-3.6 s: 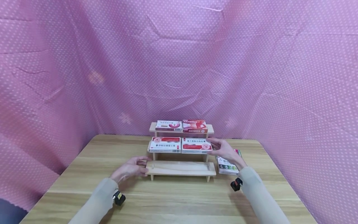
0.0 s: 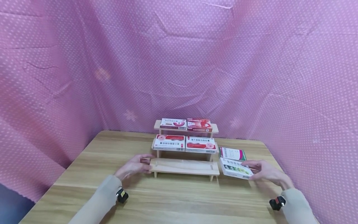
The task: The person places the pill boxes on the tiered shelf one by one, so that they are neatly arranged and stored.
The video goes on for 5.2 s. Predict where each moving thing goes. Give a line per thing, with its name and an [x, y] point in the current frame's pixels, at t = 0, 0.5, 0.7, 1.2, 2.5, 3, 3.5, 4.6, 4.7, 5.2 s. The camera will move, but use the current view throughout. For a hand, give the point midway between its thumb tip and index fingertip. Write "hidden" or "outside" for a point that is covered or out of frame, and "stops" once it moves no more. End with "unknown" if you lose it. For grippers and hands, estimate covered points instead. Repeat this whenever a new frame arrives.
white pill box with green pictures: [237, 168] [229, 169] [224, 168] [210, 167] [183, 164] [178, 164] [172, 165] [168, 164] stops
right hand: [243, 171] [235, 171] [230, 170] [218, 170] [190, 166] [185, 165] [179, 165] [175, 165] [176, 165] [186, 165]

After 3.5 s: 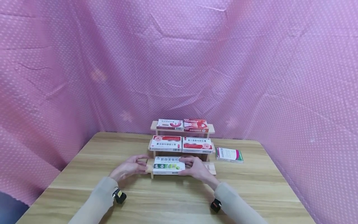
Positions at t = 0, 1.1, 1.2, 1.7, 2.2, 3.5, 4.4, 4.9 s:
right hand: [176, 166] [172, 166] [173, 165] [183, 165] [195, 166] [224, 151] [228, 156] [230, 161]

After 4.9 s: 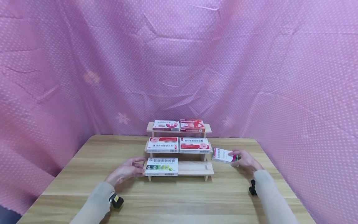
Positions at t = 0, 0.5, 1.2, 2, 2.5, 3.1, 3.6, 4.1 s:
white, magenta and green pill box: [227, 156] [227, 158] [227, 163] [214, 167] [206, 168] [201, 166] [198, 166] [195, 167]
right hand: [227, 160] [228, 162] [232, 167] [220, 170] [214, 170] [208, 168] [204, 167] [201, 168]

